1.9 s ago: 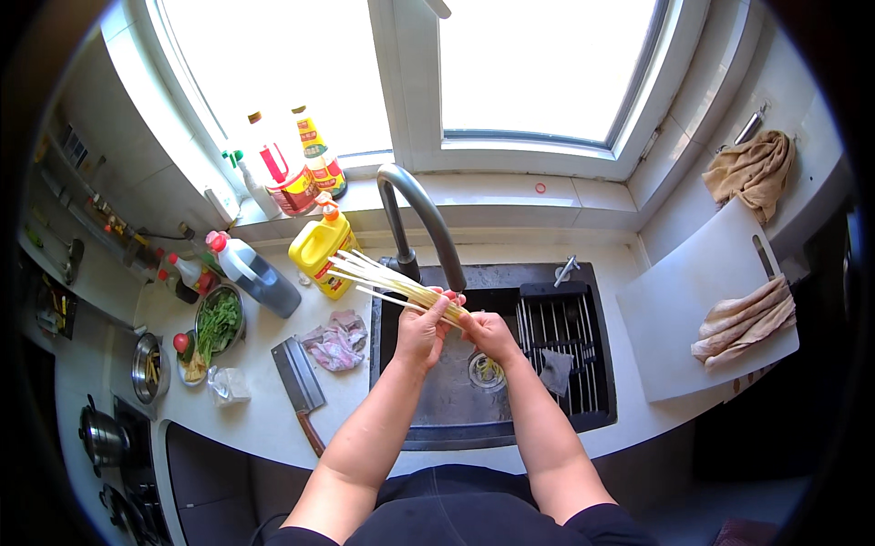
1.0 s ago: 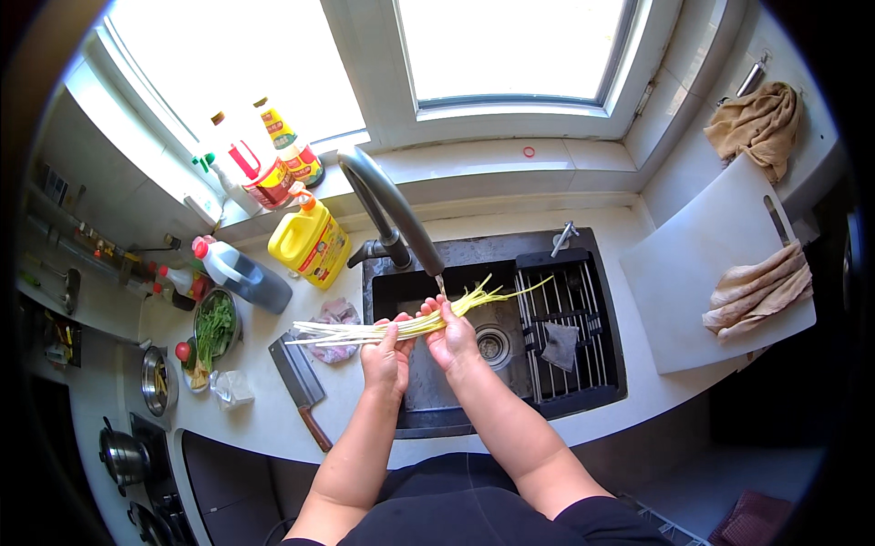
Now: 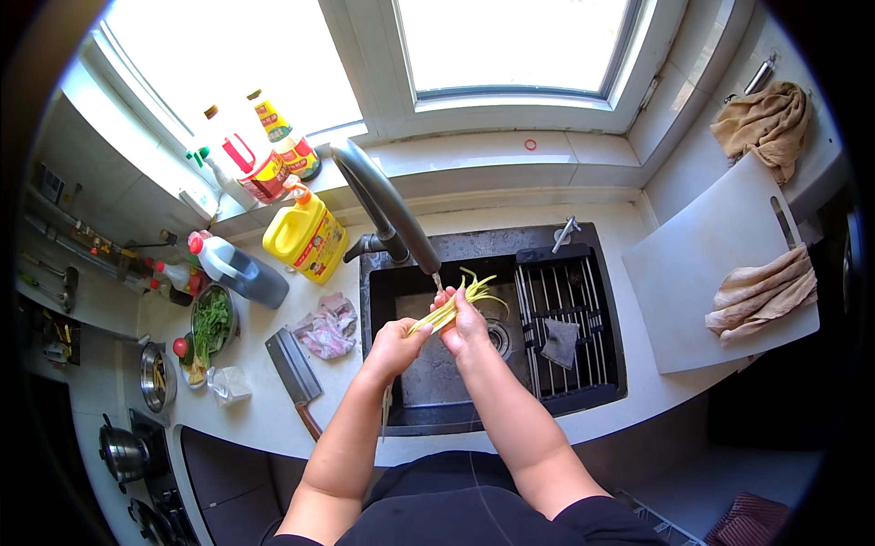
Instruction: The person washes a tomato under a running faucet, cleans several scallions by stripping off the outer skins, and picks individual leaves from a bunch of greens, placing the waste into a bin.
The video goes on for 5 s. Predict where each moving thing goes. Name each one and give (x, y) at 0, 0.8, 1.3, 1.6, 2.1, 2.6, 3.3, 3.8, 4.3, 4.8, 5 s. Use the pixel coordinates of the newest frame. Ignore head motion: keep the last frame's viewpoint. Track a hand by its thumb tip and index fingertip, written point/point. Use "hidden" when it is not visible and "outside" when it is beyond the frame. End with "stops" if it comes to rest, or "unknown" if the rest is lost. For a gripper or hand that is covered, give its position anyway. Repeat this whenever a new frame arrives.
bunch of pale yellow scallions: (429, 321) (386, 312) (433, 318) (440, 310) (437, 299) (436, 308) (436, 310) (380, 297) (445, 288) (478, 274) (468, 272)
left hand: (430, 326)/(427, 337) (383, 318)/(380, 330) (422, 313)/(424, 337) (433, 317)/(431, 333) (426, 312)/(425, 327) (425, 314)/(431, 334) (424, 318)/(427, 337) (364, 298)/(376, 318) (430, 284)/(443, 309) (433, 283)/(461, 297) (447, 311)/(453, 304)
right hand: (462, 288)/(450, 289) (494, 299)/(484, 301) (472, 309)/(430, 309) (446, 297)/(434, 292) (439, 293)/(437, 288) (442, 292)/(440, 289) (442, 289)/(435, 283) (520, 266)/(514, 261) (492, 293)/(496, 286) (453, 286)/(446, 281) (449, 281)/(443, 276)

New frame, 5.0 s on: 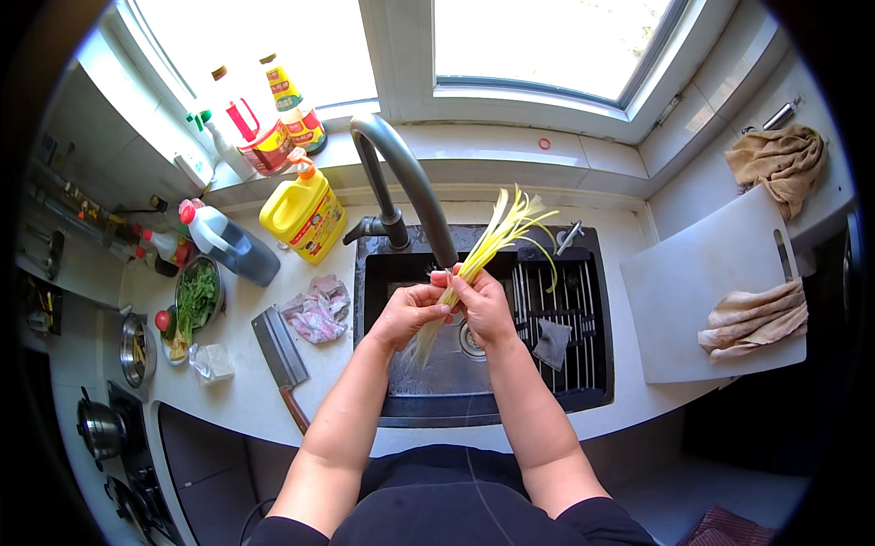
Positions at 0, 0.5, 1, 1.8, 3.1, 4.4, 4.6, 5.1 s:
bunch of pale yellow scallions: (474, 266) (475, 278) (475, 273) (479, 264) (491, 261) (497, 255) (494, 262) (483, 275)
left hand: (450, 304)/(456, 297) (449, 308)/(453, 309) (448, 316)/(452, 310) (442, 314)/(448, 314) (438, 303)/(445, 317) (428, 289)/(449, 292) (436, 300)/(450, 295) (443, 317)/(435, 290)
right hand: (456, 274)/(449, 268) (475, 263)/(468, 256) (493, 242)/(484, 233) (454, 280)/(454, 264) (465, 272)/(466, 258) (463, 267)/(469, 259) (470, 264)/(475, 258) (443, 283)/(445, 282)

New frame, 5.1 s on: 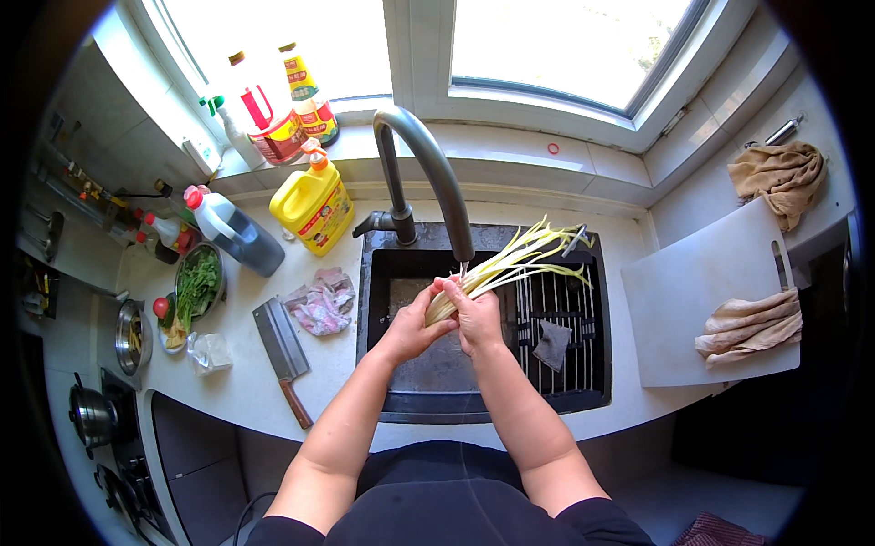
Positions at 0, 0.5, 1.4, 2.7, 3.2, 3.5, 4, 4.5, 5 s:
bunch of pale yellow scallions: (489, 273) (482, 275) (448, 278) (451, 294) (467, 287) (472, 283) (470, 286) (472, 282) (483, 290)
left hand: (448, 313)/(440, 287) (441, 312)/(431, 276) (434, 299)/(440, 289) (453, 319)/(448, 320) (454, 328)/(446, 317) (444, 315)/(435, 309) (407, 286)/(387, 259) (388, 261)/(376, 253) (422, 300)/(421, 283)
right hand: (450, 280)/(452, 278) (458, 275)/(447, 276) (458, 285)/(456, 271) (457, 254)/(448, 260) (458, 272)/(459, 274) (455, 275)/(459, 278) (452, 278)/(455, 282) (457, 275)/(460, 279) (464, 286)/(468, 287)

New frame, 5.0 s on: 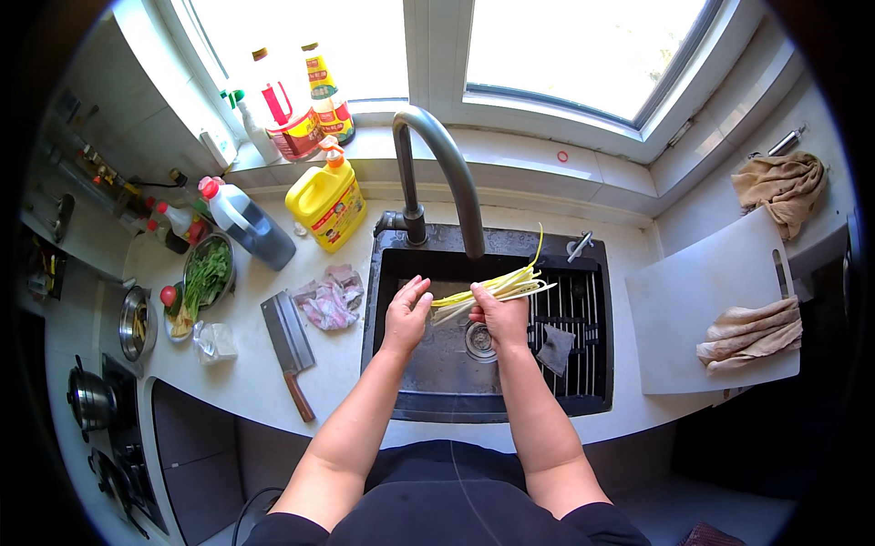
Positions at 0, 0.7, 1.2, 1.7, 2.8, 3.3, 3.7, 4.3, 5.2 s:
bunch of pale yellow scallions: (492, 291) (493, 322) (486, 326) (449, 326) (134, 302) (141, 290) (164, 288) (176, 291) (171, 301)
left hand: (432, 299)/(432, 281) (441, 329)/(434, 307) (456, 349)/(448, 327) (391, 360)/(383, 335) (155, 339)/(160, 336) (154, 317)/(157, 305) (183, 328)/(179, 310) (188, 331)/(189, 313) (187, 335)/(179, 316)
right hand: (474, 285)/(478, 287) (474, 318)/(477, 318) (470, 327)/(475, 331) (449, 323)/(459, 321) (156, 280)/(163, 280) (157, 291)/(163, 295) (178, 296)/(189, 286) (191, 305)/(200, 283) (190, 309)/(199, 290)

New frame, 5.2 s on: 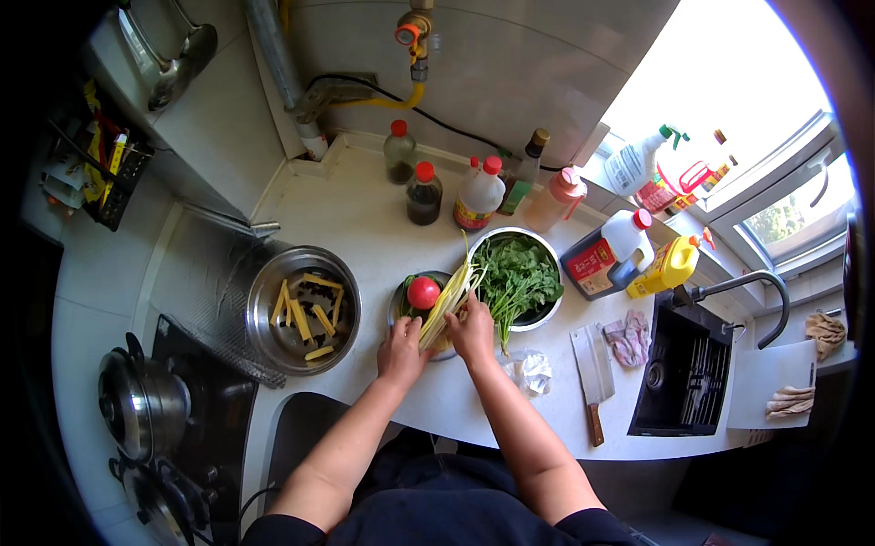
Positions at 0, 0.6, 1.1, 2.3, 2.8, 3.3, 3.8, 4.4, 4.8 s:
metal bowl of leafy greens: (515, 278) (515, 278) (515, 278) (511, 278) (520, 281) (533, 293) (557, 312) (642, 377) (658, 381)
left hand: (428, 349)/(418, 320) (377, 345)/(388, 351) (402, 331)/(405, 325) (470, 321)/(466, 314) (484, 316)/(484, 310) (462, 307)/(455, 294) (457, 295)/(452, 288) (531, 315)/(528, 310) (592, 419)/(591, 413)
right hand: (447, 316)/(470, 293) (459, 323)/(466, 314) (452, 327)/(458, 318) (520, 312)/(533, 313) (553, 309)/(548, 310) (564, 318)/(560, 319) (596, 341)/(592, 342) (660, 413)/(658, 411) (677, 407)/(675, 404)

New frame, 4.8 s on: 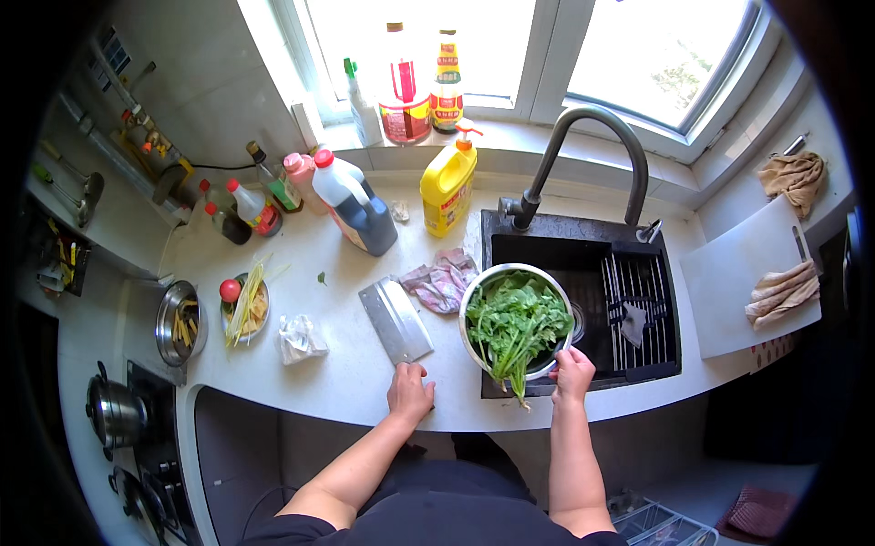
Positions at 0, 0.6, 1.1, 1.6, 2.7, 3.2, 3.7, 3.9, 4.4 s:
metal bowl of leafy greens: (515, 322) (458, 336) (463, 350) (428, 364) (438, 328) (459, 308) stops
cleaver with wooden handle: (398, 330) (379, 307) stops
pink and white rag: (439, 280) (439, 280) (439, 280) (439, 280) (549, 210) (556, 212) stops
left hand: (429, 383)/(422, 375) (375, 364)/(374, 361) (398, 331)/(411, 340) (381, 367)/(380, 360) (394, 333)/(390, 325) (455, 291)/(439, 275) (579, 269)/(577, 269) (574, 272)/(567, 271) (513, 222)/(501, 220)
right hand: (559, 350)/(555, 347) (507, 352)/(503, 347) (510, 368)/(505, 361) (483, 303)/(484, 280) (545, 223)/(547, 210) (499, 229)/(498, 211) (579, 275)/(573, 276) (582, 274)/(575, 278) (598, 261)/(598, 254)

